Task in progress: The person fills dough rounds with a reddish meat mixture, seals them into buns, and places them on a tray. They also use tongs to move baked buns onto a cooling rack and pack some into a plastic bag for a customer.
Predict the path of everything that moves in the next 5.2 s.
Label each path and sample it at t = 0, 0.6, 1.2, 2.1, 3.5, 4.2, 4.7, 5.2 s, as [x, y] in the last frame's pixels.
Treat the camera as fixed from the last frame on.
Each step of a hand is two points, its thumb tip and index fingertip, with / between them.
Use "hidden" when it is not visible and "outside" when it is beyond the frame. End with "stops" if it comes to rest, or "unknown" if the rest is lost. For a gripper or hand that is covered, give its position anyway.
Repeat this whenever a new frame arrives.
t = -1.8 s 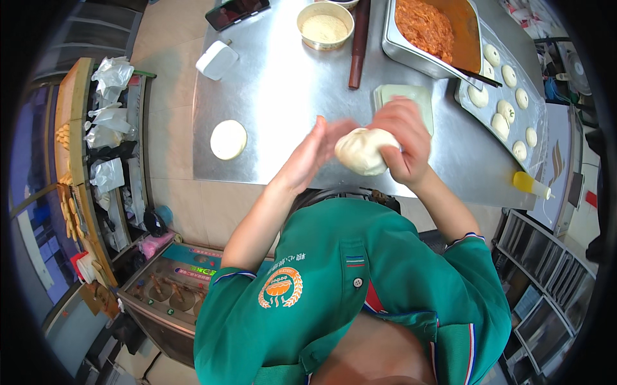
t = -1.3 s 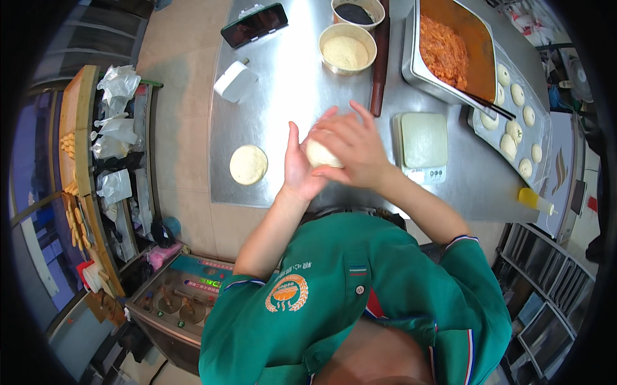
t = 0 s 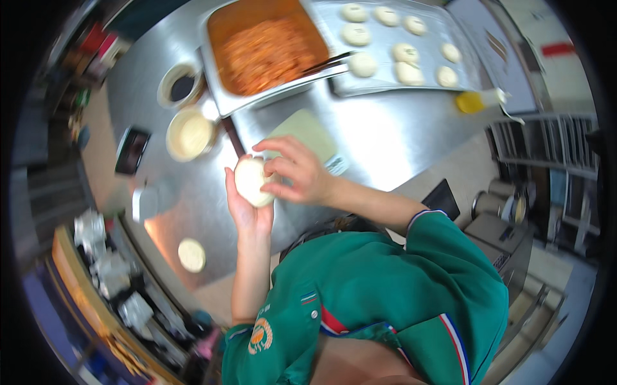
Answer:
sealed white dough bun: [254, 181] [436, 61] [427, 47] stops
dough round made into a bun: [191, 255] [191, 255] [189, 251] [183, 267] [264, 162] [211, 122] stops
pair of black chopsticks: [326, 64] [326, 64] [326, 64] [326, 64] [316, 63] [323, 50] [310, 46] [289, 56]
left hand: [224, 170]/[245, 153] [352, 143]/[347, 124] [194, 251]/[178, 255] [182, 261]/[180, 264] [241, 161]/[253, 138] [189, 127]/[199, 106] [189, 132]/[198, 111] [191, 133]/[198, 110]
right hand: [266, 196]/[264, 173] [448, 52]/[440, 50] [399, 91]/[393, 84] [221, 261]/[189, 239] [317, 64]/[316, 50] [314, 47]/[320, 50] [300, 37]/[303, 42] [279, 48]/[284, 54]

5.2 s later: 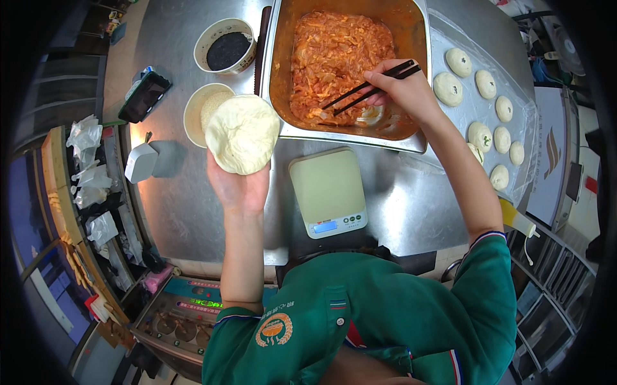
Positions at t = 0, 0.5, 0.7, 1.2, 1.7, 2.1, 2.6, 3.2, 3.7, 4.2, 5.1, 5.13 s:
dough round made into a bun: [242, 134] [240, 136] [260, 127] [319, 156] [302, 203] [320, 200] [332, 188] stops
pair of black chopsticks: [371, 88] [387, 74] [403, 80] [406, 176] [385, 227] [361, 254] [445, 238] [342, 79] [354, 71] [441, 152] [391, 209] [391, 208]
portion of reddish meat filling: hidden [293, 75] [299, 77] [321, 144] [303, 199] [322, 201] [333, 188] stops
left hand: [210, 135]/[230, 105] [208, 137]/[224, 107] [224, 127]/[247, 94] [267, 150]/[311, 116] [259, 202]/[300, 175] [276, 200]/[317, 177] [258, 212]/[268, 210] [262, 211]/[272, 216] [264, 212]/[274, 214] [264, 207]/[274, 211] stops
right hand: [366, 72]/[367, 82] [414, 55]/[397, 60] [441, 66]/[420, 69] [470, 167]/[451, 164] [443, 214]/[427, 209] [375, 208]/[358, 186] [504, 184]/[466, 198] [332, 67]/[333, 70] [366, 49]/[361, 56] [491, 146]/[473, 142] [422, 193]/[405, 190] [422, 191]/[406, 189]

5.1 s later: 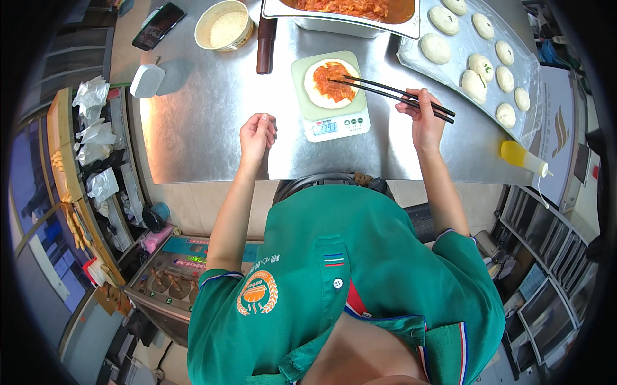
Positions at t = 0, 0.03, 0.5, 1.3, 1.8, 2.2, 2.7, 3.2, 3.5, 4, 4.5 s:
dough round made into a bun: [332, 84] [332, 84] [332, 84] [332, 84] [332, 84] [336, 83] [297, 97] [289, 112] [296, 112] [298, 118] [293, 107]
pair of black chopsticks: [392, 93] [392, 93] [447, 48] [410, 75] [388, 16] stops
portion of reddish meat filling: [334, 82] [334, 82] [334, 82] [334, 82] [334, 82] [336, 82] [298, 96] [289, 111] [296, 112] [300, 120] [294, 109]
left hand: [265, 115]/[274, 119] [265, 115]/[273, 119] [264, 116]/[273, 120] [263, 117]/[271, 120] [303, 92]/[300, 82] [315, 86]/[311, 86] [259, 78]/[289, 61] [258, 92]/[288, 75] [272, 90]/[300, 76] [282, 86]/[311, 86] [262, 89]/[296, 79]
right hand: [424, 91]/[407, 92] [425, 90]/[408, 91] [480, 56]/[459, 48] [433, 81]/[419, 79] [405, 41]/[420, 20] [356, 74]/[358, 73] [337, 83]/[332, 81] [311, 92]/[311, 87] [315, 89]/[317, 84] [309, 102]/[309, 100] [305, 98]/[305, 94]

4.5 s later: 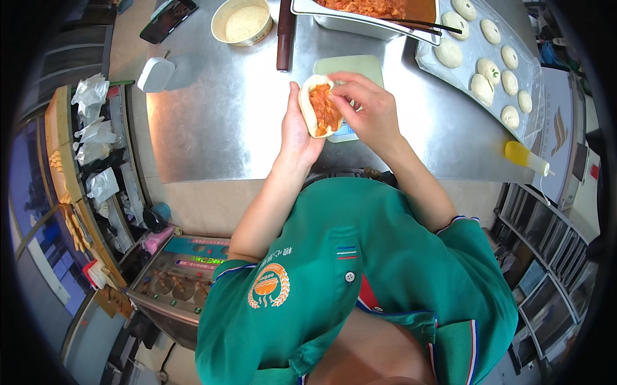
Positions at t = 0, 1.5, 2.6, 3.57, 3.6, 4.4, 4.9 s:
dough round made into a bun: [321, 106] [325, 109] [319, 105] [319, 111] [319, 111] [325, 110] [332, 117]
portion of reddish meat filling: [324, 108] [326, 112] [322, 108] [325, 120] [325, 120] hidden hidden
left hand: [287, 86]/[321, 78] [294, 86]/[329, 83] [287, 91]/[305, 74] [282, 82]/[323, 81] [287, 82]/[326, 83] [277, 76]/[331, 80] [290, 79]/[332, 81]
right hand: [335, 97]/[335, 93] [337, 101]/[335, 96] [335, 105]/[333, 98] [333, 118]/[330, 112] [331, 119]/[327, 113] [342, 127]/[333, 124] [348, 125]/[337, 118]

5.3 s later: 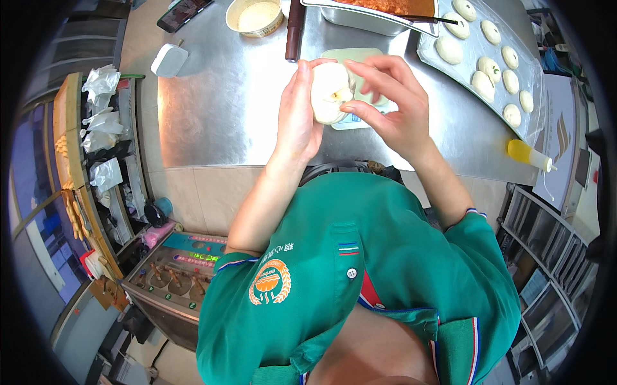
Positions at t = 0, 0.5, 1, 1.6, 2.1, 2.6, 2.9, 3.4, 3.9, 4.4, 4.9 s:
dough round made into a bun: [332, 93] [332, 103] [330, 119] [325, 119] [307, 119] [257, 105] [237, 77] [244, 71] [272, 80] [429, 97] [534, 67]
left hand: [292, 62]/[331, 63] [299, 73]/[333, 73] [308, 78]/[344, 92] [318, 109]/[335, 92] [263, 91]/[310, 93] [217, 89]/[249, 76] [201, 72]/[230, 54] [206, 61]/[236, 49] [246, 58]/[277, 51] [456, 111]/[451, 73] [391, 103]/[390, 83]
right hand: [349, 96]/[351, 79] [345, 112]/[342, 102] [344, 124]/[332, 112] [342, 134]/[334, 117] [287, 103]/[290, 88] [236, 113]/[224, 78] [256, 48]/[259, 28] [245, 62]/[237, 38] [274, 105]/[277, 66] [451, 92]/[435, 80] [539, 60]/[547, 65]

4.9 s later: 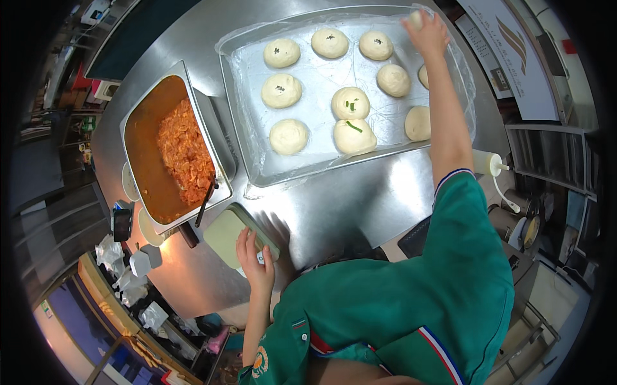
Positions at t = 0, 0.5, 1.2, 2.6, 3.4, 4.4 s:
left hand: [266, 246]/[254, 232] [284, 134]/[265, 118] [347, 128]/[340, 115] [329, 112]/[341, 116] [431, 318]/[430, 314] [460, 326]/[457, 324]
right hand: [408, 11]/[424, 5] [382, 101]/[382, 88] [349, 110]/[345, 101] [357, 114]/[357, 109] [437, 277]/[427, 272] [467, 357]/[471, 353]

